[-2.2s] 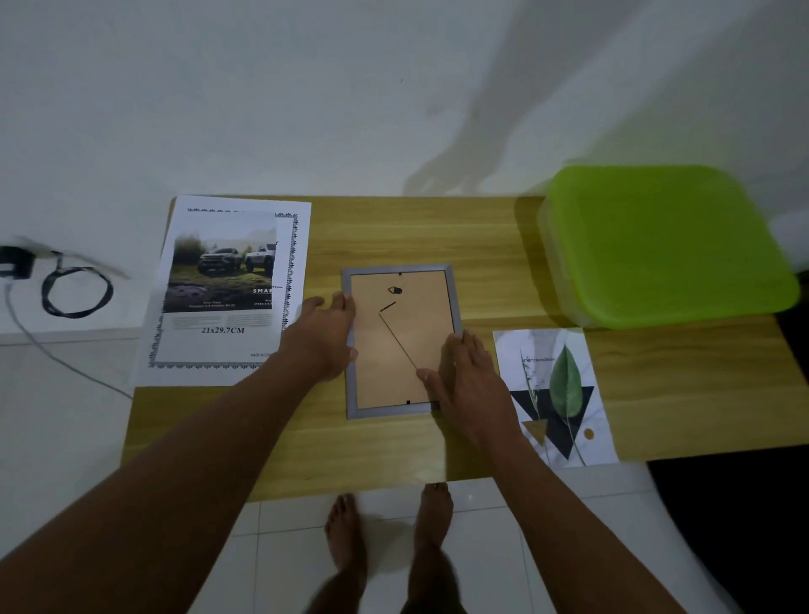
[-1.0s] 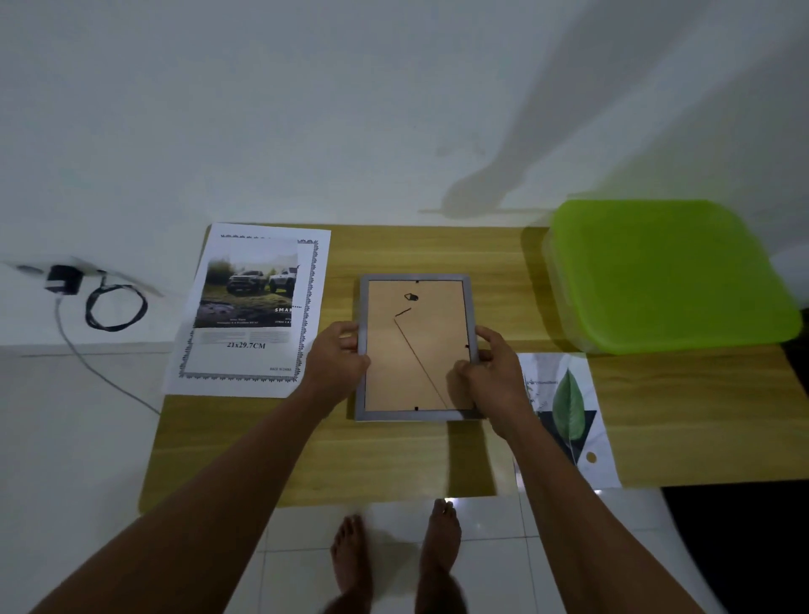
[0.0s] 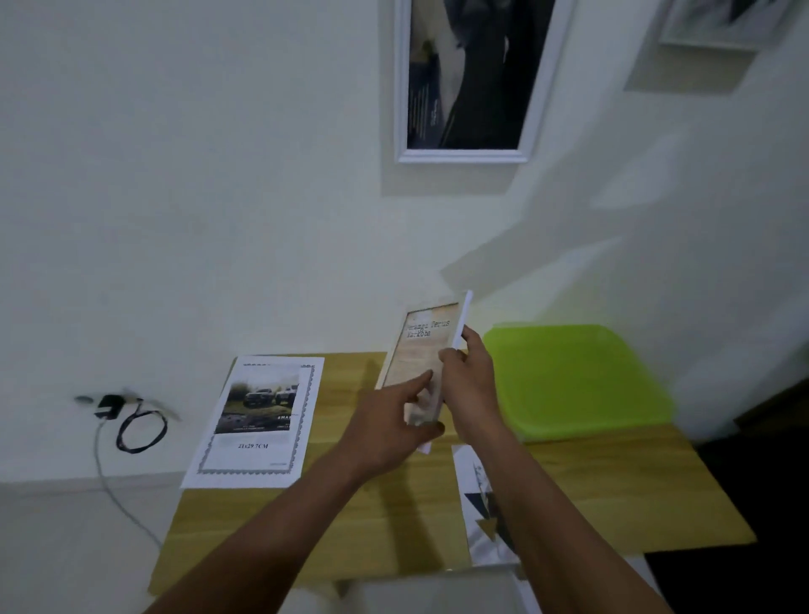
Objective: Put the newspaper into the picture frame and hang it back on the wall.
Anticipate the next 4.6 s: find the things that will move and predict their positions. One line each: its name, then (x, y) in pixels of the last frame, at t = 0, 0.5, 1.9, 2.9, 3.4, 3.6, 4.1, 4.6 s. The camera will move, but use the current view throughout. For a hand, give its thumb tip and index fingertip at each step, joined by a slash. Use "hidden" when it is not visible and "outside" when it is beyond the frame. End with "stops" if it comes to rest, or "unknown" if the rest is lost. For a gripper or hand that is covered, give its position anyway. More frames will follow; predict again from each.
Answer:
small grey picture frame with newspaper: (423, 361) (399, 340) outside outside stops
left hand: (441, 422)/(429, 365) (349, 332)/(332, 277) outside outside outside outside outside outside
right hand: (447, 353)/(449, 324) (463, 324)/(458, 276) outside outside outside outside outside outside

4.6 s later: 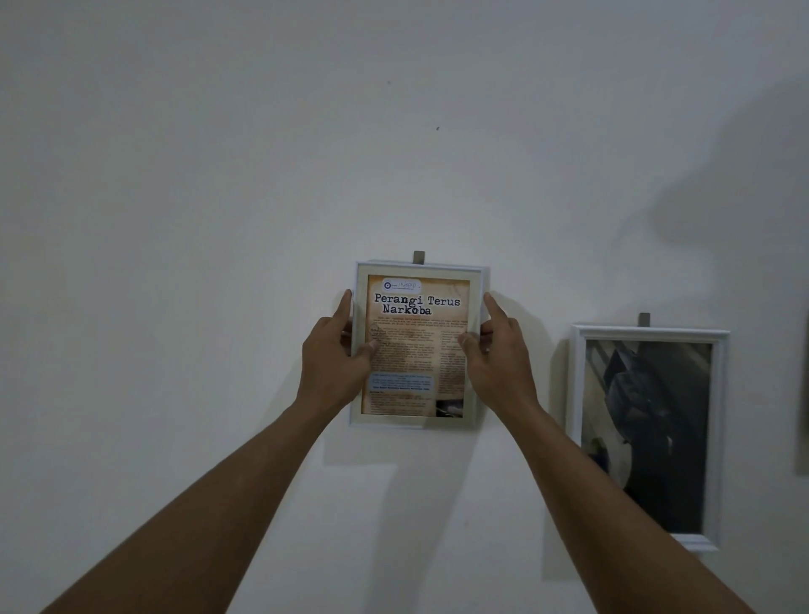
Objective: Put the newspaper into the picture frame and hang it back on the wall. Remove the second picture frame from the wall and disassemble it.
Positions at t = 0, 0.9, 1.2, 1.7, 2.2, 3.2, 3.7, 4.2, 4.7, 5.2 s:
large white picture frame: (646, 433) (646, 433) (646, 433) (654, 433) (669, 436) outside outside outside outside outside
Hilux car poster: (646, 433) (646, 433) (646, 433) (655, 433) (671, 437) outside hidden hidden hidden hidden
left hand: (375, 338)/(345, 287) (421, 338)/(406, 307) (574, 404)/(554, 386) (599, 448)/(572, 406) (594, 446)/(575, 392) outside outside outside outside outside
right hand: (465, 331)/(487, 289) (503, 343)/(518, 315) (638, 377)/(641, 384) (721, 440)/(733, 413) (738, 447)/(741, 406) outside outside outside outside outside

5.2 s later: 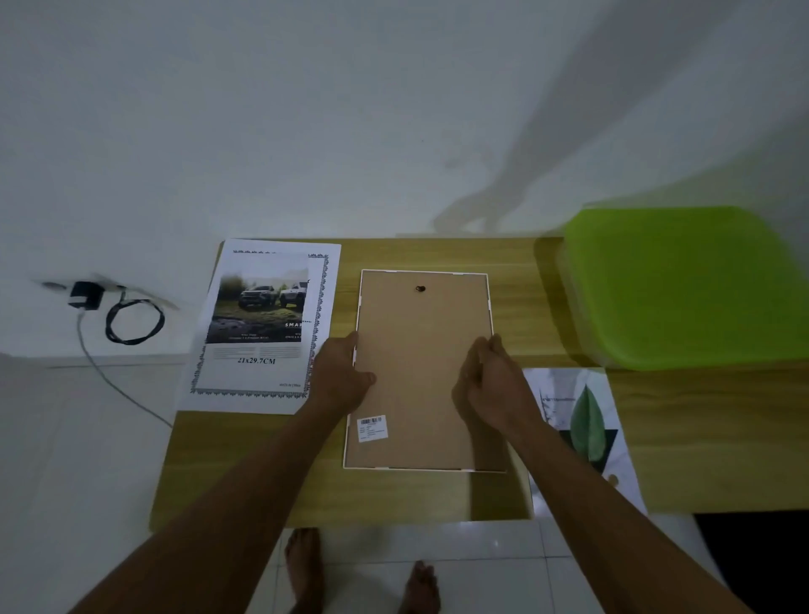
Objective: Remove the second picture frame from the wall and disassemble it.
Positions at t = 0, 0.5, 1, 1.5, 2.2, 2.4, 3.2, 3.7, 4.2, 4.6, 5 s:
brown backing board with barcode sticker: (423, 370) (427, 367) (426, 368) (428, 368) (426, 358) (427, 357) (434, 347) (483, 346) (647, 324) (656, 301) (660, 297)
left hand: (378, 376)/(360, 338) (360, 316)/(365, 277) (360, 308)/(361, 272) (358, 310)/(360, 273) (361, 291)/(370, 272) (371, 288)/(374, 282) (358, 269)/(362, 247) (411, 292)/(397, 216) (587, 282)/(579, 227) (618, 286)/(591, 255) (613, 279)/(585, 257)
right hand: (476, 365)/(477, 350) (419, 291)/(433, 272) (427, 283)/(432, 285) (425, 284)/(436, 276) (431, 271)/(437, 265) (423, 273)/(428, 267) (478, 299)/(512, 268) (569, 311)/(593, 271) (722, 314)/(742, 276) (714, 289)/(720, 263) (716, 286)/(713, 285)

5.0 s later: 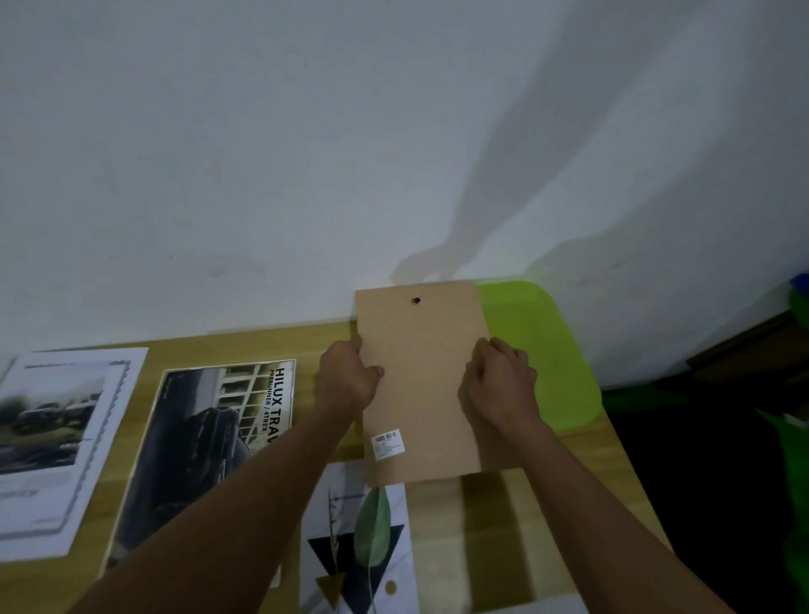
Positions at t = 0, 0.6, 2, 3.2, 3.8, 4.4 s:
Hilux car poster: (206, 449) (206, 449) (251, 452) (248, 449) (250, 448) (242, 449)
left hand: (384, 369)/(366, 346) (315, 387)/(295, 359) (164, 553)/(147, 483) (170, 545)/(136, 472) (171, 539)/(141, 478) (170, 539)/(143, 477)
right hand: (476, 366)/(478, 364) (407, 360)/(418, 326) (212, 521)/(243, 461) (223, 503)/(250, 451) (232, 502)/(253, 452) (220, 484)/(252, 435)

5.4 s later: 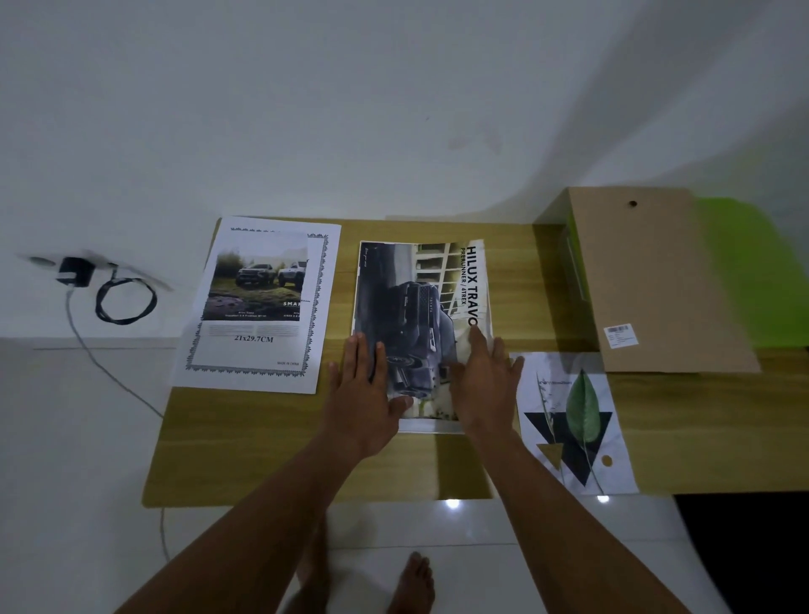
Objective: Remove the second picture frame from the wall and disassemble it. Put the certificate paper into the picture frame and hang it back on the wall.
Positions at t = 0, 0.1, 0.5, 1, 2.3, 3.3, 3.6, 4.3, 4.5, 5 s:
Hilux car poster: (421, 333) (420, 333) (414, 327) (421, 328) (498, 292) (548, 487) (555, 450) (547, 434) (547, 434) (564, 438)
left hand: (412, 391)/(376, 338) (411, 391)/(375, 338) (414, 390)/(376, 338) (406, 379)/(372, 330) (534, 391)/(520, 300) (538, 516)/(517, 447) (560, 478)/(541, 438) (572, 449)/(550, 403) (573, 448)/(551, 402) (552, 437)/(527, 387)
right hand: (454, 359)/(477, 325) (459, 360)/(472, 325) (458, 361)/(461, 324) (472, 335)/(491, 290) (568, 272)/(548, 239) (662, 506)/(662, 463) (663, 458)/(656, 439) (626, 452)/(631, 420) (629, 449)/(632, 413) (601, 427)/(602, 389)

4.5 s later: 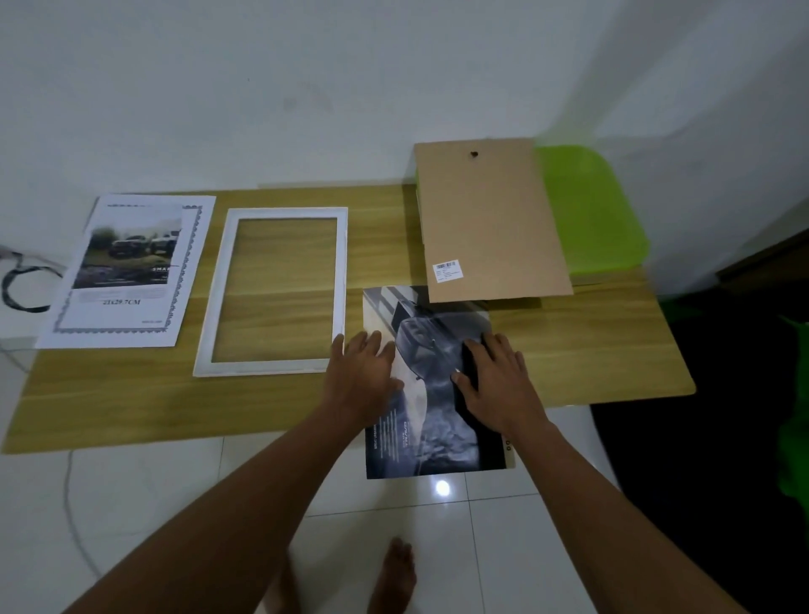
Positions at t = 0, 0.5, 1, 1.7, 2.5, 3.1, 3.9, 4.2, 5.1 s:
Hilux car poster: (431, 380) (436, 379) (459, 375) stops
certificate paper: (123, 301) (123, 301) (123, 301) (127, 295) (120, 312) (111, 351) (105, 406) (100, 404) outside
small pickup truck picture: (129, 252) (129, 252) (129, 252) (118, 246) (113, 245) (105, 243) (92, 237) (58, 239) (58, 239)
left hand: (403, 373)/(391, 336) (365, 358)/(352, 319) (122, 310)/(109, 283) (76, 269)/(70, 256) (99, 267)/(112, 242) (103, 266)/(116, 241) (107, 259)/(118, 237) (47, 318)/(37, 299) outside
right hand: (459, 371)/(469, 342) (410, 347)/(420, 316) (197, 301)/(212, 276) (125, 286)/(144, 256) (97, 343)/(151, 292) (73, 376)/(132, 325) (64, 414)/(123, 355) (57, 412)/(115, 351) outside

